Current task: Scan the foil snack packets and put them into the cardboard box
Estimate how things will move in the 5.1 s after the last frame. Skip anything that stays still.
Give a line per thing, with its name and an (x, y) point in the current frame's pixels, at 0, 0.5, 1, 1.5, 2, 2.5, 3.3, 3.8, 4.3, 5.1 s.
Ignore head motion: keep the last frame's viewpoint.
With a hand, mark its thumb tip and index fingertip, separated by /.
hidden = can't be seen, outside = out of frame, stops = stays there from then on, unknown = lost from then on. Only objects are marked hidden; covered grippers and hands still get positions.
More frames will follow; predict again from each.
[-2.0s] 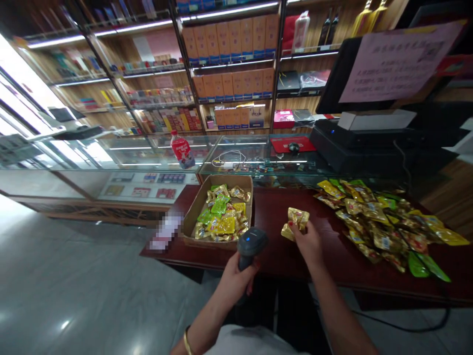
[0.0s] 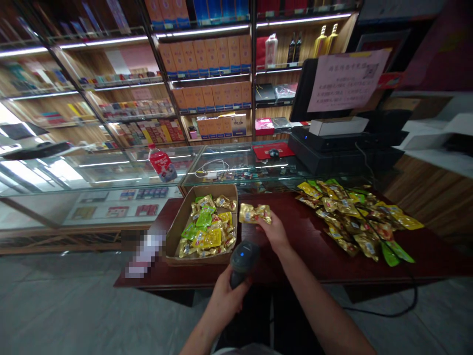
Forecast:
black handheld barcode scanner: (242, 260) (240, 254) (238, 253) (241, 258) (241, 251) (243, 252) (230, 250) (235, 249) (237, 249) (239, 247)
yellow foil snack packet: (309, 189) (305, 185) (285, 199) (269, 231) (272, 231) (271, 232) hidden hidden hidden hidden
gold foil snack packet: hidden hidden hidden hidden hidden hidden hidden (316, 197) (267, 223) (262, 227)
left hand: (254, 277)/(248, 273) (251, 271)/(243, 272) (249, 269)/(242, 271) (253, 275)/(246, 274) (250, 265)/(247, 266) (252, 268)/(248, 269) (240, 263)/(237, 268) (244, 262)/(241, 267) (247, 264)/(245, 266) (248, 258)/(245, 265)
right hand: (255, 216)/(256, 207) (296, 194)/(299, 185) (292, 205)/(286, 200) (271, 235)/(279, 225) (272, 239)/(274, 229) (271, 241)/(273, 231) (282, 203)/(279, 197) (312, 200)/(312, 197) (277, 236)/(270, 226) (275, 240)/(266, 231)

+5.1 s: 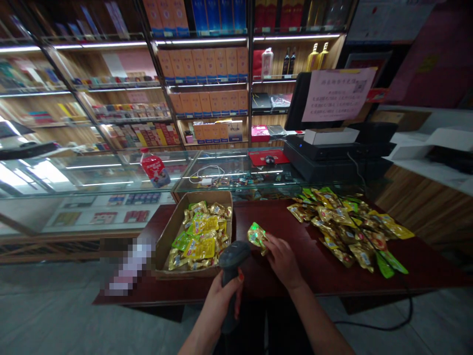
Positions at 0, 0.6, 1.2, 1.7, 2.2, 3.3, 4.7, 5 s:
black handheld barcode scanner: (234, 259) (234, 256) (218, 263) (232, 261) (237, 261) (242, 259) (230, 256) (243, 262)
gold foil snack packet: (298, 212) (298, 212) (298, 212) (274, 225) (275, 231) (276, 231) hidden hidden
gold foil snack packet: hidden hidden hidden hidden hidden hidden (286, 200) (271, 235)
left hand: (243, 273)/(240, 280) (243, 270)/(239, 276) (229, 275)/(226, 279) (241, 278)/(238, 282) (246, 277)/(243, 278) (253, 278)/(248, 280) (237, 271)/(232, 281) (252, 282)/(248, 283)
right hand: (272, 250)/(262, 241) (269, 250)/(264, 242) (253, 212)/(254, 202) (278, 229)/(276, 225) (278, 237)/(284, 221) (277, 236)/(283, 223) (288, 214)/(283, 206) (280, 251)/(271, 241)

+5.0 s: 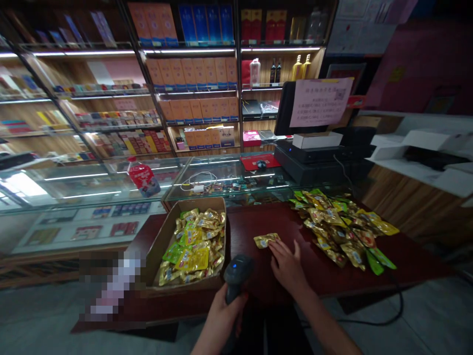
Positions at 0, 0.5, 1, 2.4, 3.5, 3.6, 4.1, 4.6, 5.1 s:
gold foil snack packet: hidden hidden hidden (315, 216) (276, 243) (276, 243) (275, 243) (241, 211) hidden
left hand: (248, 292)/(244, 294) (253, 296)/(248, 294) (251, 291)/(245, 293) (252, 288)/(247, 286) stops
right hand: (276, 257)/(267, 247) (271, 251)/(273, 237) (273, 252)/(275, 239) (317, 215)/(316, 206) (281, 243)/(280, 237) (281, 242)/(281, 236) (280, 242)/(279, 236) (246, 212)/(246, 208) (281, 210)/(284, 204)

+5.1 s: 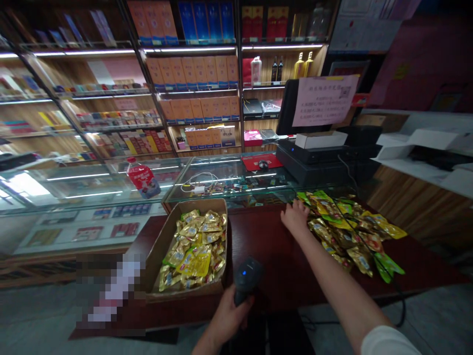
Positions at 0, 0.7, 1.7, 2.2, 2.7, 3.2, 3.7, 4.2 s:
green foil snack packet: (302, 198) (269, 243) (270, 245) (270, 242) (201, 239) stops
gold foil snack packet: hidden hidden hidden hidden hidden (300, 209) (273, 244) (276, 248)
right hand: (283, 211)/(286, 206) (276, 259)/(272, 249) (282, 257)/(279, 237) (282, 256)/(279, 237) (238, 219)/(233, 207) (301, 211)/(295, 212) (282, 261)/(271, 248) (277, 253)/(282, 234)

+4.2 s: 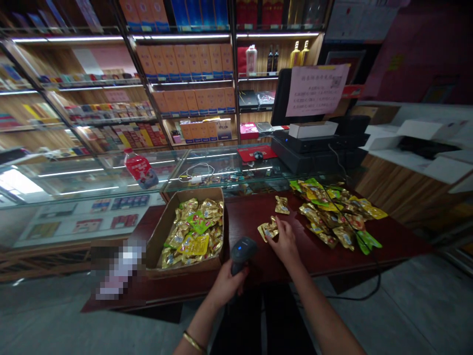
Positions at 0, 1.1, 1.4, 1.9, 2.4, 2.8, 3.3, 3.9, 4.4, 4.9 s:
gold foil snack packet: (268, 230) (270, 229) (270, 229) (254, 210) hidden hidden hidden hidden hidden hidden
small gold foil snack packet: (282, 205) (282, 205) (282, 205) (282, 205) (281, 204) (272, 221) (274, 219) (271, 221) stops
right hand: (269, 234)/(275, 217) (277, 237)/(272, 221) (276, 236)/(272, 220) (256, 218)/(262, 200) (277, 212)/(277, 204) (273, 228)/(276, 215) (279, 223)/(274, 216) (276, 223)/(271, 221) stops

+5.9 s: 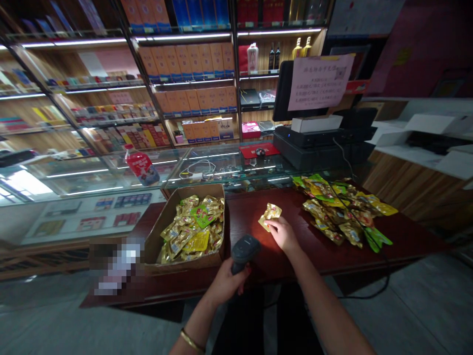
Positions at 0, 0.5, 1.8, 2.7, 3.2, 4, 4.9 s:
gold foil snack packet: (314, 208) (314, 208) (314, 208) (314, 208) (312, 210) (272, 227) (272, 226)
right hand: (270, 226)/(264, 223) (271, 229)/(265, 225) (269, 231)/(260, 221) (259, 214)/(254, 202) (295, 219)/(295, 212) (273, 234)/(269, 222) (277, 232)/(274, 218)

